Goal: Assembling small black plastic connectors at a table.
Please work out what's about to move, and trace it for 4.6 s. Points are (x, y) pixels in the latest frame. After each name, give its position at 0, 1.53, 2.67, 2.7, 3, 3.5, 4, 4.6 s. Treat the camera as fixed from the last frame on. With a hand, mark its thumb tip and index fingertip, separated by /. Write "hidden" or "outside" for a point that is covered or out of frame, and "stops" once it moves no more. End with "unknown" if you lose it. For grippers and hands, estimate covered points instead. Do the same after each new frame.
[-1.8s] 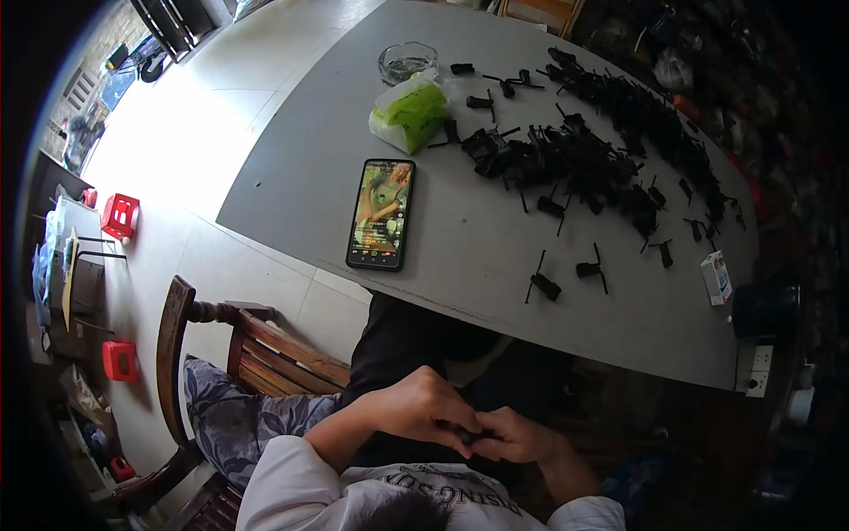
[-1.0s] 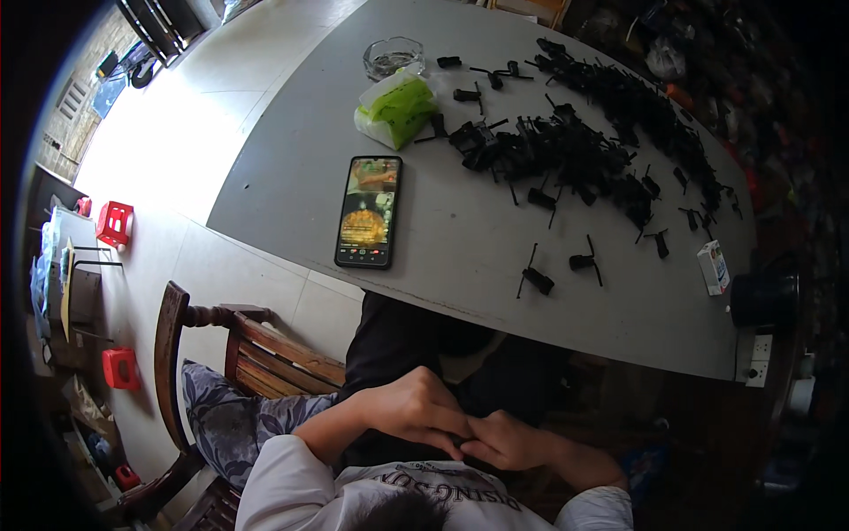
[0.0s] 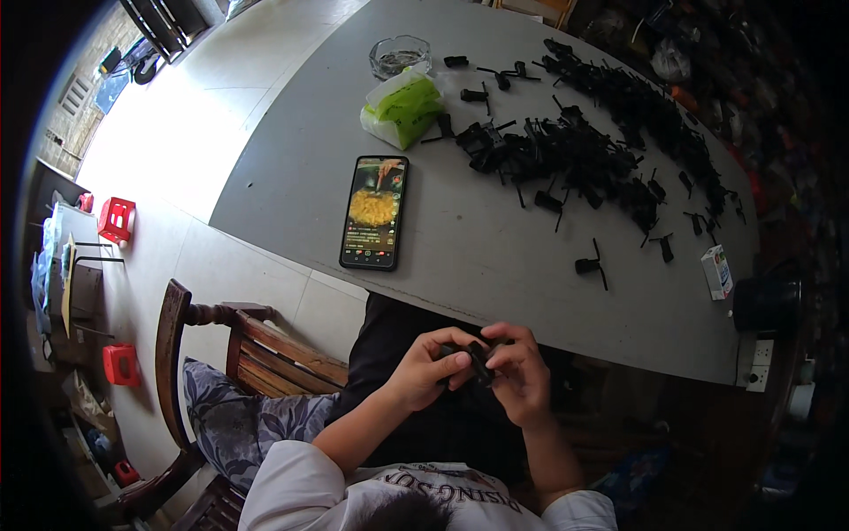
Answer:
black plastic connector: (479, 362) (489, 386) (455, 375) (452, 374) (445, 384) hidden hidden hidden
black plastic connector: (588, 265) (588, 265) (588, 265) (588, 265) (564, 282) (496, 373) (493, 391) (494, 385)
left hand: (466, 356)/(479, 348) (485, 404)/(483, 380) (459, 388)/(463, 382) (454, 376)/(459, 377) (451, 354)/(458, 369) (482, 388)/(501, 364) (484, 404)/(492, 382) (483, 394)/(505, 367)
right hand: (482, 372)/(498, 355) (516, 376)/(494, 381) (517, 351)/(518, 334) (533, 324)/(538, 302) (577, 296)/(579, 276) (502, 383)/(498, 362) (498, 420)/(491, 385) (497, 387)/(503, 377)

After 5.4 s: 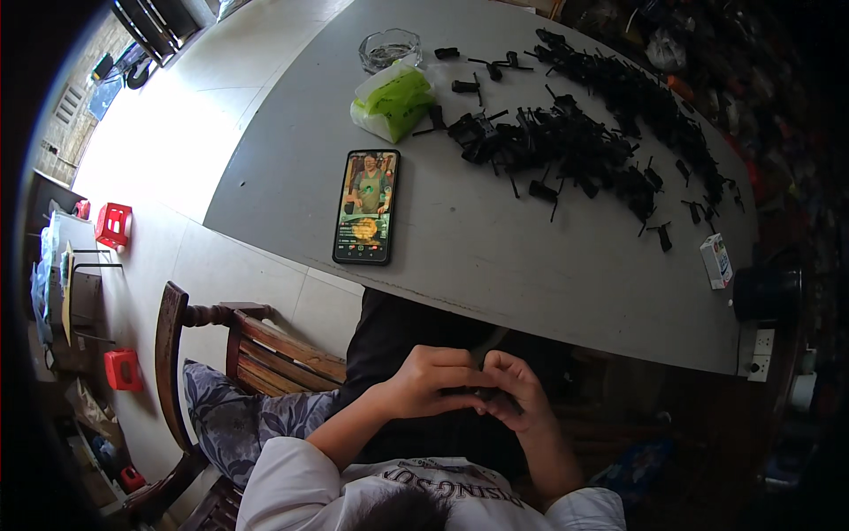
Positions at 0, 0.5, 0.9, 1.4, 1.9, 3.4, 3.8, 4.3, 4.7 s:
black plastic connector: (488, 394) (483, 401) (481, 414) hidden hidden hidden hidden hidden hidden
black plastic connector: (543, 191) (543, 191) (543, 191) (544, 193) (492, 354) (470, 421) (454, 364) hidden hidden
black plastic connector: hidden hidden hidden hidden hidden hidden hidden (539, 217) (547, 281)
left hand: (479, 406)/(495, 377) (479, 406)/(480, 386) (475, 427)/(486, 406) (481, 363)/(490, 345) (482, 362)/(496, 331) (467, 434)/(474, 414) (460, 366)/(456, 353) (455, 353)/(450, 371) (472, 345)/(476, 330)
right hand: (494, 366)/(490, 377) (512, 388)/(483, 387) (479, 423)/(476, 421) (548, 223)/(547, 195) (494, 396)/(497, 352) (475, 431)/(466, 423) (493, 233)/(503, 203) (535, 225)/(538, 212) (589, 281)/(564, 296)

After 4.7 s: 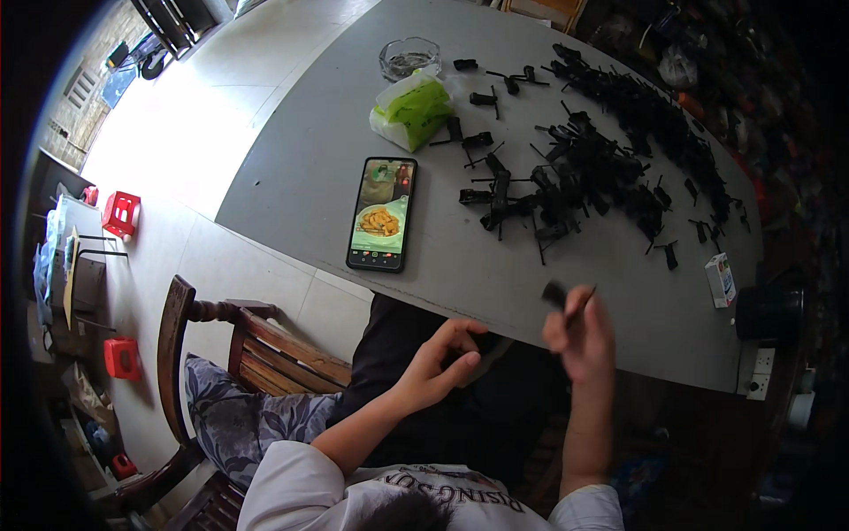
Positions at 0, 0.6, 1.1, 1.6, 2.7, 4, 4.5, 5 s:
black plastic connector: (556, 295) (509, 380) (503, 381) (504, 388) (485, 433) hidden hidden hidden
black plastic connector: hidden hidden hidden hidden hidden (579, 279) (494, 348) (516, 353)
left hand: (480, 354)/(484, 340) (491, 387)/(487, 375) (494, 388)/(493, 375) (498, 402)/(491, 388) (478, 439)/(490, 422) (470, 360)/(473, 350) (476, 360)/(481, 357) (502, 385)/(505, 349)
right hand: (597, 296)/(571, 310) (555, 380)/(505, 357) (522, 382)/(506, 359) (517, 380)/(513, 381) (487, 441)/(480, 441) (569, 286)/(579, 271) (501, 358)/(503, 340) (511, 358)/(516, 339)

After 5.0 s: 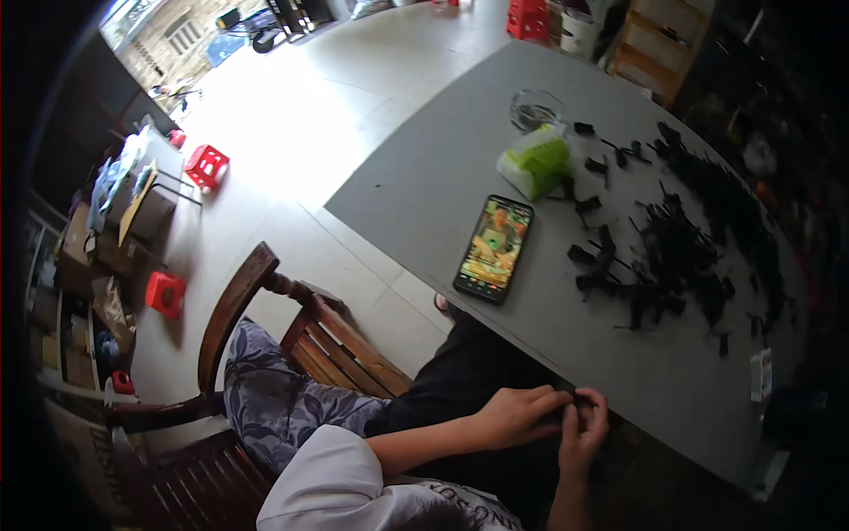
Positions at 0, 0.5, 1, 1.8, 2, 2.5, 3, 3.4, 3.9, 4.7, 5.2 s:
black plastic connector: (577, 402) (568, 422) (558, 426) (558, 426) (557, 437) (537, 458) (530, 441) (511, 405) hidden hidden hidden
black plastic connector: (637, 316) (637, 316) (637, 316) (637, 316) (637, 316) (637, 316) (637, 316) (627, 335) (568, 404) (565, 435) (552, 445)
left hand: (556, 428)/(570, 395) (552, 430)/(574, 414) (547, 437)/(570, 423) (546, 434)/(574, 408) (541, 442)/(566, 418) (531, 468)/(538, 447) (522, 460)/(533, 439) (518, 377)/(525, 393) (554, 407)/(565, 393) (542, 439)/(567, 421) (539, 455)/(551, 438)
right hand: (571, 405)/(579, 390) (594, 442)/(567, 418) (551, 435)/(560, 420) (567, 419)/(571, 418) (571, 423)/(558, 424) (560, 452)/(540, 449) (530, 450)/(530, 431) (616, 349)/(619, 336) (587, 414)/(578, 416) (570, 429)/(572, 422) (557, 446)/(544, 441)

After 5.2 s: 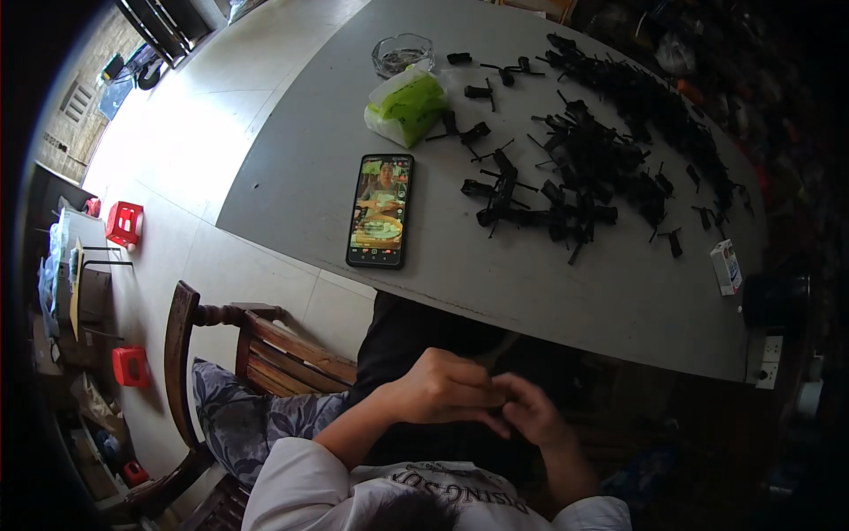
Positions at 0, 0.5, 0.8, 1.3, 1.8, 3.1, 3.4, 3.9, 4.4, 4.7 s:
black plastic connector: (499, 406) (492, 378) hidden hidden hidden hidden hidden hidden hidden hidden
black plastic connector: (487, 216) (487, 216) (487, 216) (495, 276) (498, 368) (503, 397) (502, 394) (476, 417) hidden hidden
black plastic connector: hidden hidden hidden (493, 202) (493, 202) (493, 202) (493, 202) (493, 202) (491, 205) (475, 284)
left hand: (493, 417)/(498, 397) (487, 399)/(495, 378) (484, 360)/(496, 342) (476, 321)/(475, 287) (489, 377)/(500, 356) (492, 403)/(510, 381) (496, 405)/(497, 383) (471, 426)/(478, 404) (427, 356)/(431, 373) (454, 324)/(454, 322)
right hand: (512, 400)/(498, 398) (500, 380)/(495, 364) (518, 238)/(518, 218) (533, 275)/(535, 275) (499, 379)/(501, 362) (515, 370)/(501, 377) (524, 372)/(503, 368) (469, 423)/(469, 407) (509, 212)/(498, 189) (493, 292)/(488, 264)

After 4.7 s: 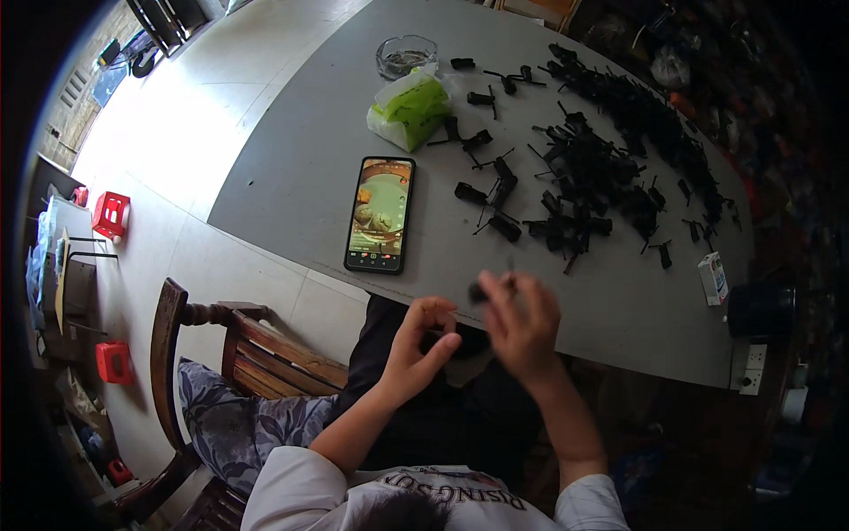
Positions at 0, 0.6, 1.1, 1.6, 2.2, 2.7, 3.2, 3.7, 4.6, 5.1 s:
black plastic connector: (480, 292) (491, 391) (494, 377) (492, 380) (479, 434) (432, 375) hidden hidden hidden hidden
black plastic connector: (505, 228) (505, 228) (505, 228) (505, 228) (505, 228) (505, 228) (525, 267) (493, 359) (503, 394) (501, 406)
left hand: (456, 331)/(455, 328) (477, 405)/(486, 384) (481, 385)/(489, 365) (480, 388)/(487, 365) (468, 449)/(474, 424) (451, 386)/(444, 372) (467, 359)/(465, 373) (482, 361)/(491, 352) (497, 396)/(516, 370) (497, 424)/(499, 399)
right hand: (494, 299)/(491, 272) (524, 425)/(501, 374) (493, 375)/(498, 369) (495, 366)/(494, 366) (482, 435)/(471, 430) (496, 273)/(502, 251) (524, 270)/(534, 243) (533, 385)/(525, 340) (516, 381)/(515, 373) (514, 403)/(497, 390)

